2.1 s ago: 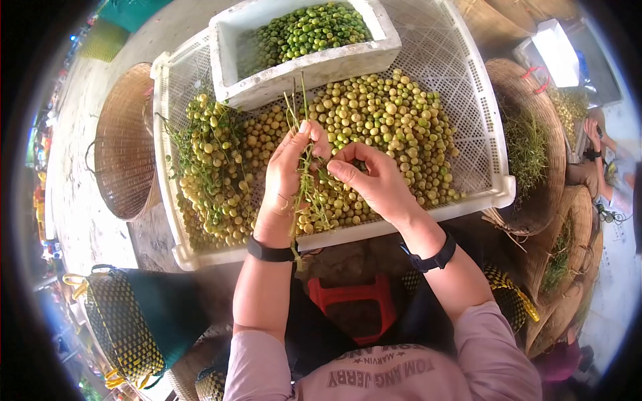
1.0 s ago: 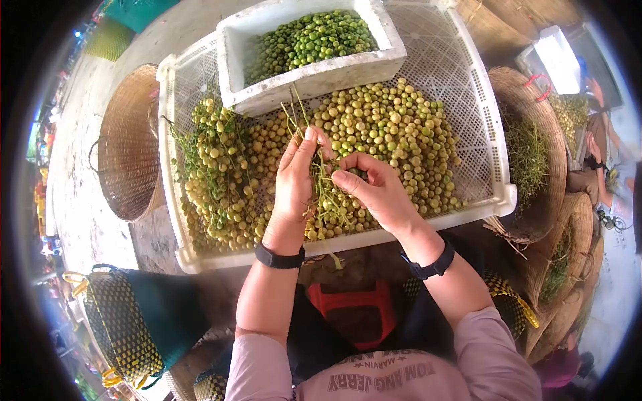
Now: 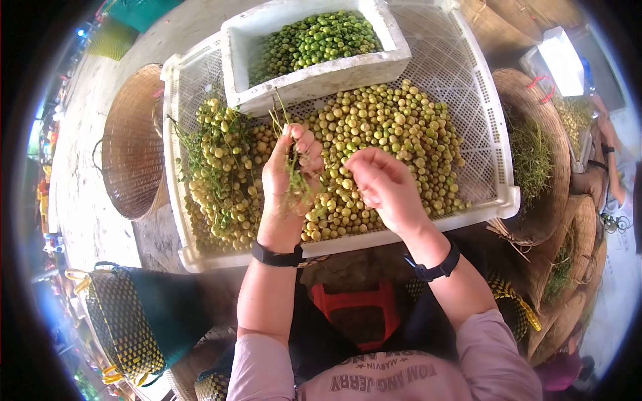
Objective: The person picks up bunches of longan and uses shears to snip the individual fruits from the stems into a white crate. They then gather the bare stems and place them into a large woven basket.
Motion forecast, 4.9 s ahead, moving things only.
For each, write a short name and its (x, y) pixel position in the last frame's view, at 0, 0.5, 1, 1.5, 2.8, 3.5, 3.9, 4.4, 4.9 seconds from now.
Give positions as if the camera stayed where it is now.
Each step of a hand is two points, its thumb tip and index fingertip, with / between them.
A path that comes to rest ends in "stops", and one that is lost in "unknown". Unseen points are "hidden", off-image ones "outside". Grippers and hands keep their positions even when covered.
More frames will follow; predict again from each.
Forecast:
mostly stripped longan stems: (294, 168) (309, 163) (281, 137) (215, 179) (272, 226) (269, 193) (255, 187) (260, 182) (258, 170)
handful of green longans: (374, 187) (378, 193) hidden hidden hidden hidden (334, 29) hidden hidden
left hand: (288, 128)/(294, 136) (303, 135)/(310, 128) (259, 134)/(271, 124) (191, 164)/(200, 169) (286, 195)/(297, 201) (285, 185)/(287, 189) (252, 162)/(259, 166) (257, 156)/(263, 159) (247, 147)/(257, 152)
right hand: (357, 167)/(351, 170) (375, 153)/(349, 168) (334, 188)/(336, 191) (300, 207)/(301, 201) (298, 181)/(313, 189) (284, 167)/(292, 185) (334, 5)/(320, 10) (312, 46)/(318, 33) (253, 83)/(269, 73)

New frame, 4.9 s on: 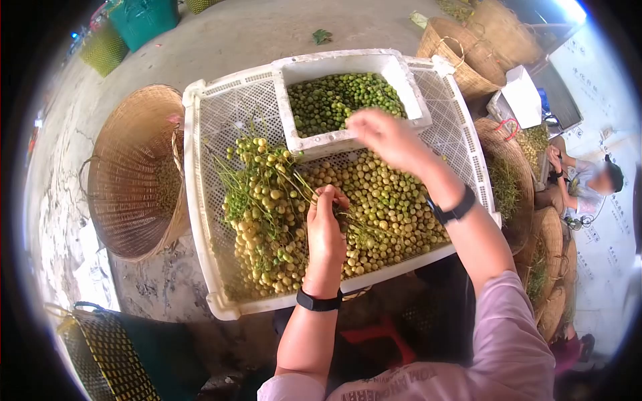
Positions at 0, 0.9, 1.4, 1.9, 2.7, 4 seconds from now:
mostly stripped longan stems: (339, 212) (400, 209) (405, 210) (388, 198) (361, 194) (529, 202)
left hand: (328, 190)/(338, 196) (398, 194)/(396, 197) (402, 194)/(395, 197) (383, 185)/(380, 189) (343, 187)/(344, 189) (356, 292)/(362, 278)
right hand: (349, 136)/(351, 128) (423, 218)/(411, 228) (419, 214)/(422, 210) (400, 227)/(405, 220) (432, 116)/(417, 117) (513, 202)/(518, 191)

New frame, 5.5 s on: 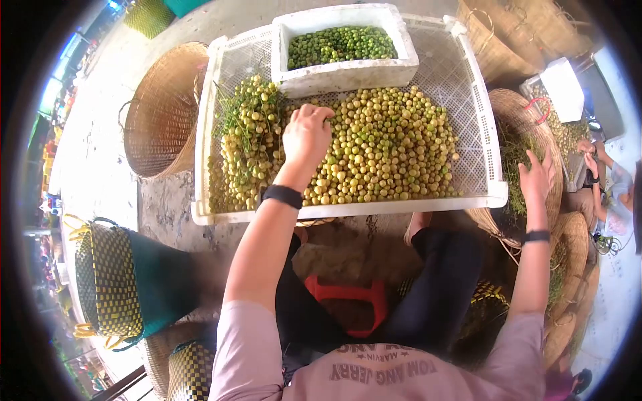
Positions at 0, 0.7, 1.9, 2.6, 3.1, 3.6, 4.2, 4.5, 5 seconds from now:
leafy green longan bunch: hidden hidden (192, 92) (172, 82) (341, 103) (355, 120) (350, 137) (339, 135) (338, 133)
left hand: (325, 121)/(329, 116) (400, 189)/(398, 183) (194, 92)/(199, 90) (132, 65)/(147, 57) outside (309, 50)/(310, 59) (331, 101)/(334, 105) (309, 99)/(315, 104) (303, 97)/(306, 104)
right hand: (528, 162)/(532, 155) (413, 179)/(413, 184) (496, 172)/(495, 164) (468, 210)/(470, 208) (439, 158)/(387, 145) (448, 131)/(411, 142) (401, 120)/(398, 121) (430, 110)/(416, 114) (365, 134)/(381, 116)

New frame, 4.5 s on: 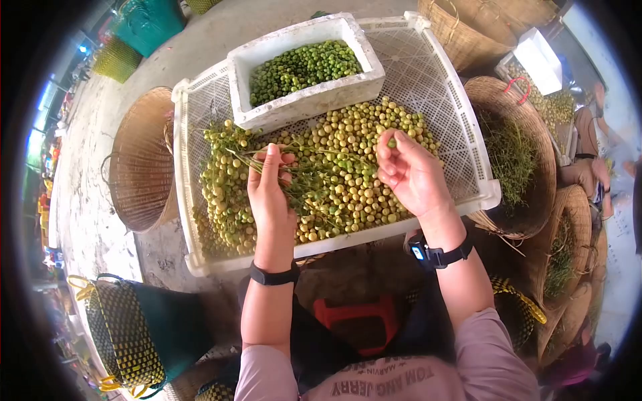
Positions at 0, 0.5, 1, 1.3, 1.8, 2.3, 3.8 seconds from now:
leafy green longan bunch: (309, 178) (308, 175) (308, 169) (291, 166) (286, 167) (291, 177) (288, 180)
handful of green longans: (392, 143) hidden hidden hidden hidden (359, 170) (361, 177)
left hand: (270, 147)/(278, 150) (265, 144)/(269, 150) (267, 140)/(271, 146) (251, 141)/(255, 148) (240, 141)/(251, 144) (252, 141)/(261, 142) (247, 143)/(258, 143)
right hand: (401, 134)/(386, 142) (334, 175)/(349, 150) (349, 159)/(342, 159) (359, 154)/(346, 162) (376, 148)/(356, 152) (365, 148)/(343, 171) (362, 157)/(349, 173)

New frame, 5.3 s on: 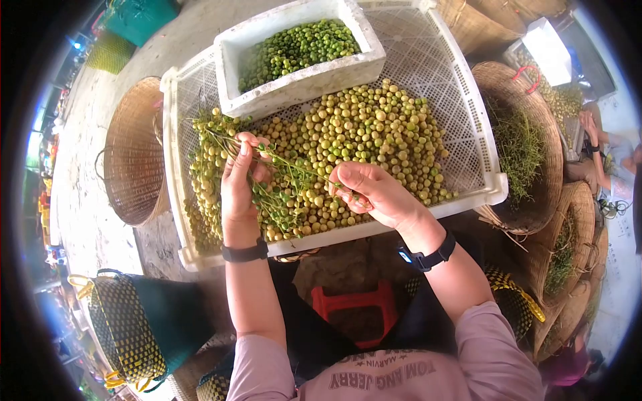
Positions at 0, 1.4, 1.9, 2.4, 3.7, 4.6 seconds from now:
leafy green longan bunch: (282, 180) (283, 177) (283, 176) (273, 171) (182, 203) (187, 203)
left hand: (245, 143)/(253, 142) (243, 142)/(251, 141) (246, 139)/(255, 139) (231, 138)/(242, 138) (143, 187)/(151, 183) (167, 181)/(175, 174)
right hand: (343, 167)/(336, 187) (356, 163)/(346, 162) (359, 154)/(346, 157) (352, 155)/(338, 176) (285, 177)/(287, 177) (203, 185)/(216, 194)

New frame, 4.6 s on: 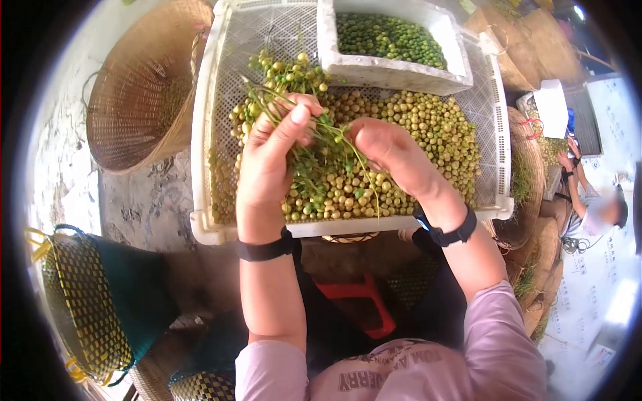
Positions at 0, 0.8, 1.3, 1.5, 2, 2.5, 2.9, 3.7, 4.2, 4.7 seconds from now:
leafy green longan bunch: (321, 148) (423, 150) (431, 155) (429, 155) (407, 151) (403, 151) (409, 161) (431, 184) (430, 174) (408, 162)
left hand: (299, 106)/(311, 102) (412, 115)/(428, 116) (423, 108)/(423, 112) (429, 113)/(428, 119) (397, 97)/(396, 111) (391, 99)/(391, 112) (401, 104)/(402, 118) (449, 133)/(440, 146) (434, 119)/(432, 131) (406, 107)/(405, 117)
right hand: (355, 134)/(346, 150) (461, 144)/(450, 152) (465, 140)/(443, 149) (456, 152)/(445, 166) (465, 143)/(455, 159) (444, 152)/(441, 158) (462, 140)/(455, 146) (465, 140)/(459, 149) (466, 138)/(458, 144) (457, 153)/(443, 169)

